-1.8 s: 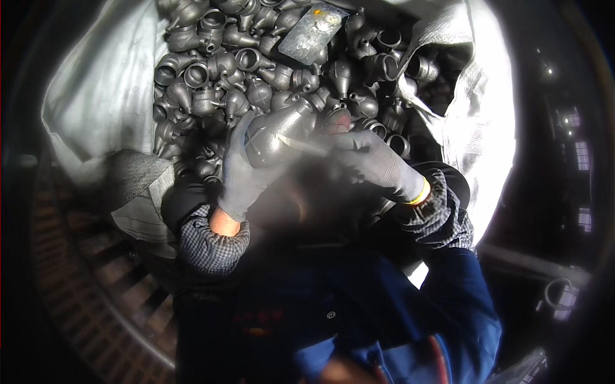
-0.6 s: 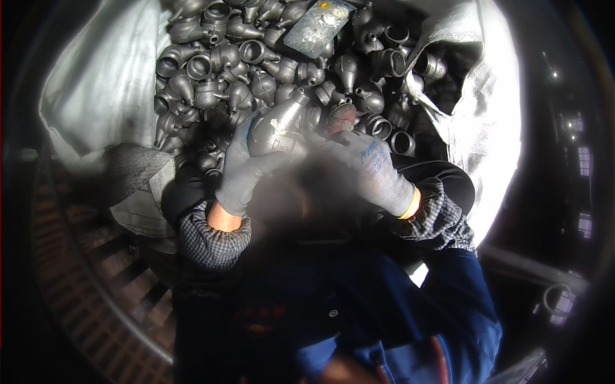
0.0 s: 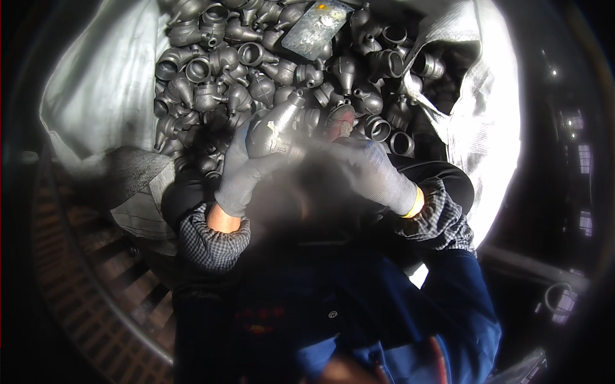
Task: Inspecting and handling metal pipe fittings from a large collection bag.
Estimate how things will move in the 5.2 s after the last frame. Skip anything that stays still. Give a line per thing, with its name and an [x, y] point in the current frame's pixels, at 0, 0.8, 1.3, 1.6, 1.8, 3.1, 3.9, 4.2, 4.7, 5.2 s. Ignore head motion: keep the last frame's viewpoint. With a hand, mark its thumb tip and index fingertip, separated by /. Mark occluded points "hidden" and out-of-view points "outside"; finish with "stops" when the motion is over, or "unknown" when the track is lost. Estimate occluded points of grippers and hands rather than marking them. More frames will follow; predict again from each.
gray metal pipe fitting: [276, 129] [277, 129] [282, 132] [283, 132] [282, 132] [302, 140] [316, 161] [321, 164] [329, 160] [327, 154]
thin metal scraper tool: [306, 147] [308, 146] [311, 136] [312, 136] [308, 140] [359, 94] [348, 116] [351, 116] [363, 106] [366, 100]
left hand: [283, 160]/[274, 117] [283, 157]/[272, 118] [296, 151]/[255, 112] [291, 154]/[255, 111] [289, 156]/[254, 113] [304, 172]/[288, 116] [312, 169]/[306, 141] [303, 160]/[305, 147] [304, 163]/[310, 140] [312, 175]/[310, 134]
right hand: [334, 163]/[314, 142] [337, 159]/[317, 140] [338, 160]/[319, 133] [340, 160]/[319, 131] [335, 165]/[313, 137] [335, 123]/[328, 102] [322, 150]/[320, 140] [325, 152]/[320, 138] [332, 140]/[325, 128] [334, 128]/[326, 118]

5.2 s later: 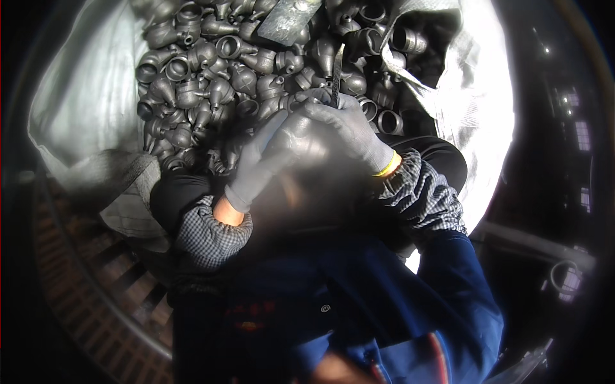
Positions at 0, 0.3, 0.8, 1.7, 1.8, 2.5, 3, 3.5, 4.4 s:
gray metal pipe fitting: [302, 135] [304, 132] [304, 129] [302, 125] [301, 126] [264, 119] [254, 121] [243, 126] [262, 117]
thin metal scraper tool: [337, 77] [339, 76] [343, 74] [351, 73] [354, 74] [323, 84] [321, 85] [316, 90] [316, 73]
left hand: [289, 158]/[285, 118] [292, 162]/[287, 115] [295, 155]/[283, 115] [281, 155]/[285, 141] [262, 141]/[266, 131] [209, 127]/[216, 114] [212, 125]/[216, 120] [196, 136]/[196, 127] [236, 114]/[250, 115]
right hand: [305, 108]/[298, 99] [308, 104]/[300, 99] [311, 99]/[303, 95] [322, 93]/[311, 87] [325, 93]/[315, 87] [301, 105]/[293, 108] [305, 103]/[298, 109] [298, 112]/[292, 128] [320, 104]/[317, 83]

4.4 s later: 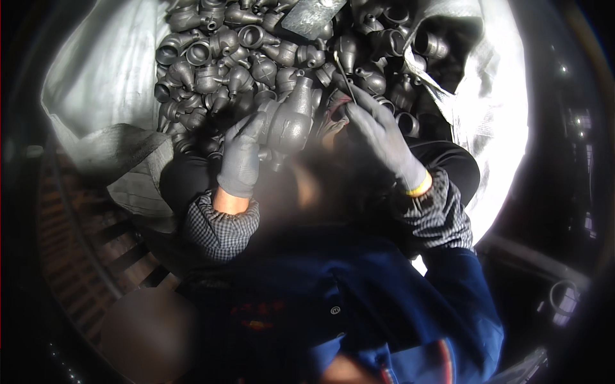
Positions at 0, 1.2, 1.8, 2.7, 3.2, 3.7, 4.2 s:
gray metal pipe fitting: [289, 120] [262, 102] [263, 103] [265, 105] [266, 107] [283, 115] [292, 120]
thin metal scraper tool: [345, 81] [297, 127] [297, 138] [298, 126] [299, 130] [298, 94] [302, 101]
left hand: [263, 114]/[277, 117] [255, 130]/[265, 115] [256, 131]/[264, 123] [258, 129]/[267, 119] [259, 131]/[266, 119] [273, 134]/[284, 127] [285, 139]/[291, 133]
right hand: [348, 111]/[344, 91] [324, 149]/[304, 120] [323, 149]/[311, 144] [326, 145]/[311, 122] [325, 146]/[315, 131] [298, 144]/[315, 94] [300, 140]/[313, 96]

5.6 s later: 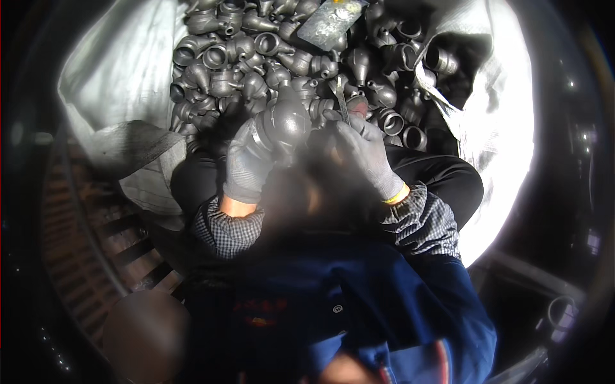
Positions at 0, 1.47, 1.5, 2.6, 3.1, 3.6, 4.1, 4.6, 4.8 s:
thin metal scraper tool: [342, 101] [346, 133] [345, 133] [346, 131] [366, 105] [362, 109] [363, 110] [358, 114] [357, 113]
gray metal pipe fitting: [240, 48] [240, 48] [240, 48] [253, 62] [311, 124] [305, 138] [301, 122] [298, 128] [298, 126]
left hand: [248, 124]/[271, 112] [89, 174]/[81, 164] [108, 146]/[104, 132] [250, 70]/[259, 76] [276, 142]/[278, 123] [273, 146]/[274, 124] [263, 131]/[267, 117] [255, 120]/[263, 120] [256, 117]/[264, 118]
right hand: [339, 125]/[327, 120] [345, 154]/[331, 145] [345, 154]/[331, 145] [344, 143]/[334, 137] [351, 122]/[348, 128] [350, 129]/[341, 123] [349, 127]/[344, 132] [345, 129]/[344, 146] [344, 129]/[342, 144]

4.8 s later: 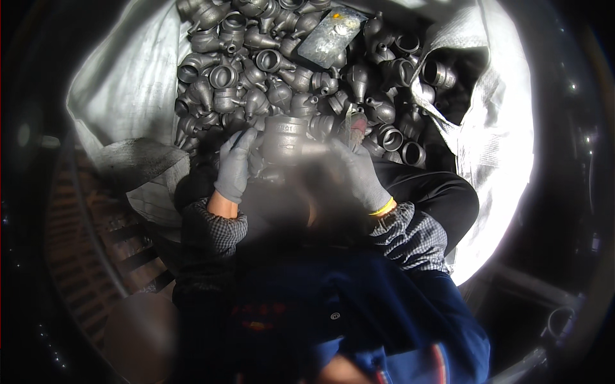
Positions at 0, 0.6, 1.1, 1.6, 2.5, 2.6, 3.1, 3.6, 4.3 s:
thin metal scraper tool: [348, 125] [347, 126] [335, 128] [336, 129] [317, 143] [317, 142] [319, 152] [318, 152] [312, 152]
gray metal pipe fitting: [287, 140] [287, 137] [279, 141] [282, 140] [264, 156] [234, 166] [77, 277] hidden hidden
left hand: [250, 129]/[259, 130] [249, 131]/[262, 127] [242, 121]/[250, 120] [251, 125]/[258, 124] [238, 134]/[255, 122] [202, 145]/[211, 128] [76, 282]/[74, 275] [94, 155]/[95, 143] [234, 94]/[224, 85]
right hand: [334, 141]/[333, 155] [335, 143]/[331, 160] [325, 145]/[320, 157] [326, 148]/[323, 156] [324, 158]/[319, 180] [322, 161]/[316, 172] [321, 173]/[306, 171] stops

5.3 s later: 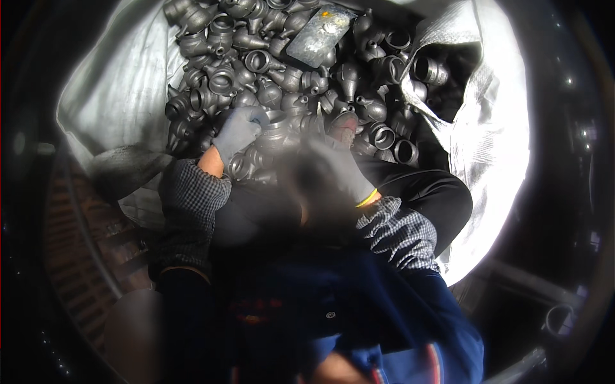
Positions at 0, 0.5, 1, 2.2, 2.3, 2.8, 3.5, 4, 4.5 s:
thin metal scraper tool: [320, 125] [323, 125] [322, 115] [328, 114] [328, 115] [319, 121] [322, 122] [307, 130] [302, 135]
gray metal pipe fitting: [280, 132] [272, 134] [274, 126] [274, 127] [275, 127] [268, 135] [268, 133] [258, 128] [252, 134]
left hand: [255, 132]/[267, 127] [231, 126]/[237, 115] [236, 126]/[238, 111] [238, 121]/[239, 107] [238, 121]/[239, 108] [236, 113]/[238, 109] [238, 112]/[246, 108] [251, 129]/[259, 118] [234, 120]/[250, 112]
right hand: [311, 142]/[306, 143] [313, 145]/[307, 151] [314, 140]/[305, 146] [318, 135]/[308, 134] [318, 136]/[307, 132] [308, 142]/[301, 148] [316, 140]/[307, 161] [305, 150]/[286, 174] [297, 159]/[283, 175]

